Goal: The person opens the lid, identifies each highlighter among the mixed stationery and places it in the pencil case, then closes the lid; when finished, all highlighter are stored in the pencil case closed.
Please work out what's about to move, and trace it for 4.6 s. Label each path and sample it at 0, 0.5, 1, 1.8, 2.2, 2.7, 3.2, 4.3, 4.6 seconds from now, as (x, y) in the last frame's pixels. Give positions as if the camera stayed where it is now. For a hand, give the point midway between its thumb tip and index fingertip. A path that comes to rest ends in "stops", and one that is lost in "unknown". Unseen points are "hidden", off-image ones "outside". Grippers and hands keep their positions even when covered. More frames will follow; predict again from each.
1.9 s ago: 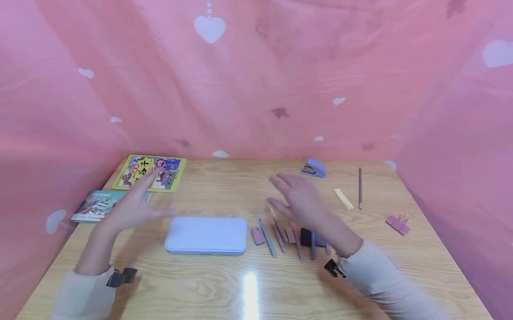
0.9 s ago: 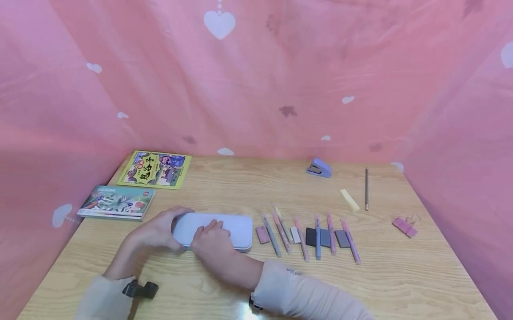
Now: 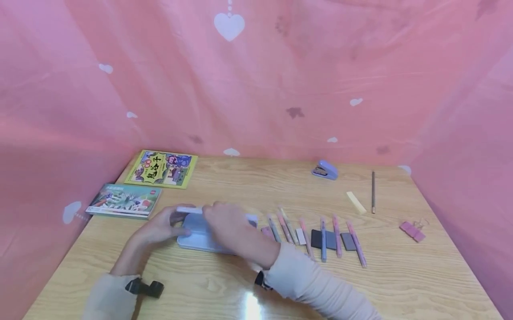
pale green highlighter: (274, 230) hidden hidden (281, 239) (283, 211) (218, 206) (207, 224) stops
left hand: (203, 219) (197, 209) stops
right hand: (222, 220) (233, 186) (255, 187) (281, 225) (280, 198) (217, 203) (204, 222) (275, 205) (290, 220)

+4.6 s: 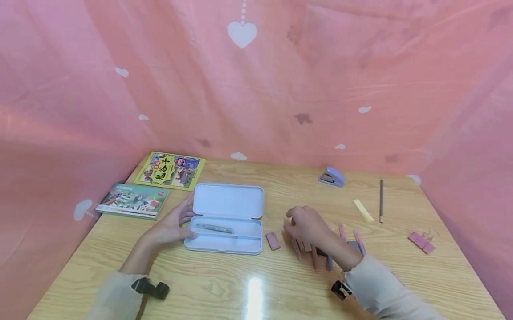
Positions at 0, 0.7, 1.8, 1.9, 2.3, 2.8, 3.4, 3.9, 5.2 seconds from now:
coral orange highlighter: (294, 240) (296, 231) (212, 225) stops
pale yellow highlighter: (301, 240) (301, 240) (301, 240) (301, 240) (301, 240) (301, 240) (301, 240) (299, 234) (230, 214)
right hand: (296, 224) (294, 220) (211, 225) (209, 227) (208, 227) (247, 208) (306, 211) (303, 222) (227, 210)

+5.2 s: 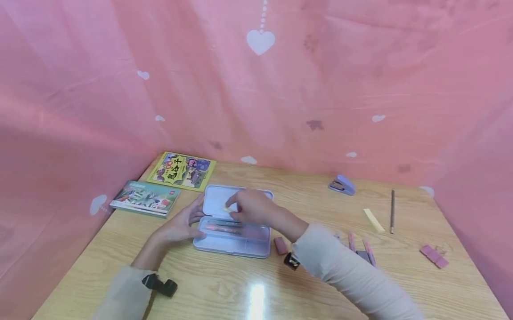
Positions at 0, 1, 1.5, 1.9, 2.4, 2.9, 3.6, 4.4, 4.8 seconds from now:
pale yellow highlighter: (240, 215) (223, 229) stops
peach pink highlighter: (321, 251) (321, 251) (321, 251) (321, 251) (323, 255) (322, 254) (327, 224) (235, 215) (224, 220)
right hand: (236, 211) (220, 228) (261, 213) (313, 217) (334, 242) (326, 241) (322, 212) (227, 211) (217, 220)

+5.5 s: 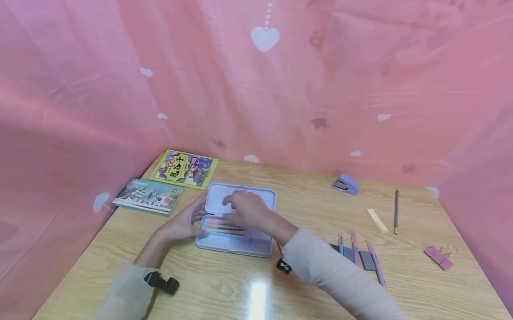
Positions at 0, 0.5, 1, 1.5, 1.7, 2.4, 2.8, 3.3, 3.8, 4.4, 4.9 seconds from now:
periwinkle blue highlighter: (341, 248) (341, 248) (344, 257) (343, 255) (346, 252) (298, 216) (234, 220) (228, 228) stops
right hand: (232, 211) (329, 211) (351, 235) (347, 240) (347, 232) (287, 208) (227, 217) (224, 228) (228, 218) (345, 216) (361, 236)

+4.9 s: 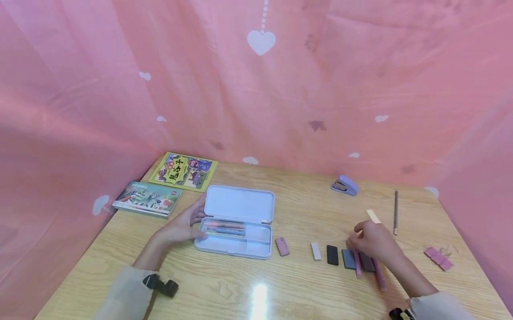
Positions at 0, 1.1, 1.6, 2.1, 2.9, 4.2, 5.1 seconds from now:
pink highlighter: (357, 256) (300, 216) (252, 218) (251, 226) stops
lilac pink highlighter: (377, 268) (377, 268) (377, 268) (377, 268) (377, 268) (387, 259) (275, 221)
right hand: (360, 237) (291, 203) (243, 212) (245, 221) (323, 216) (383, 240) (267, 214)

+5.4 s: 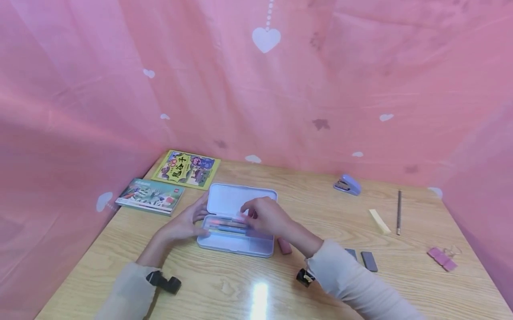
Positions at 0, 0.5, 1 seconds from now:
lilac pink highlighter: (261, 221) (251, 223) (250, 226)

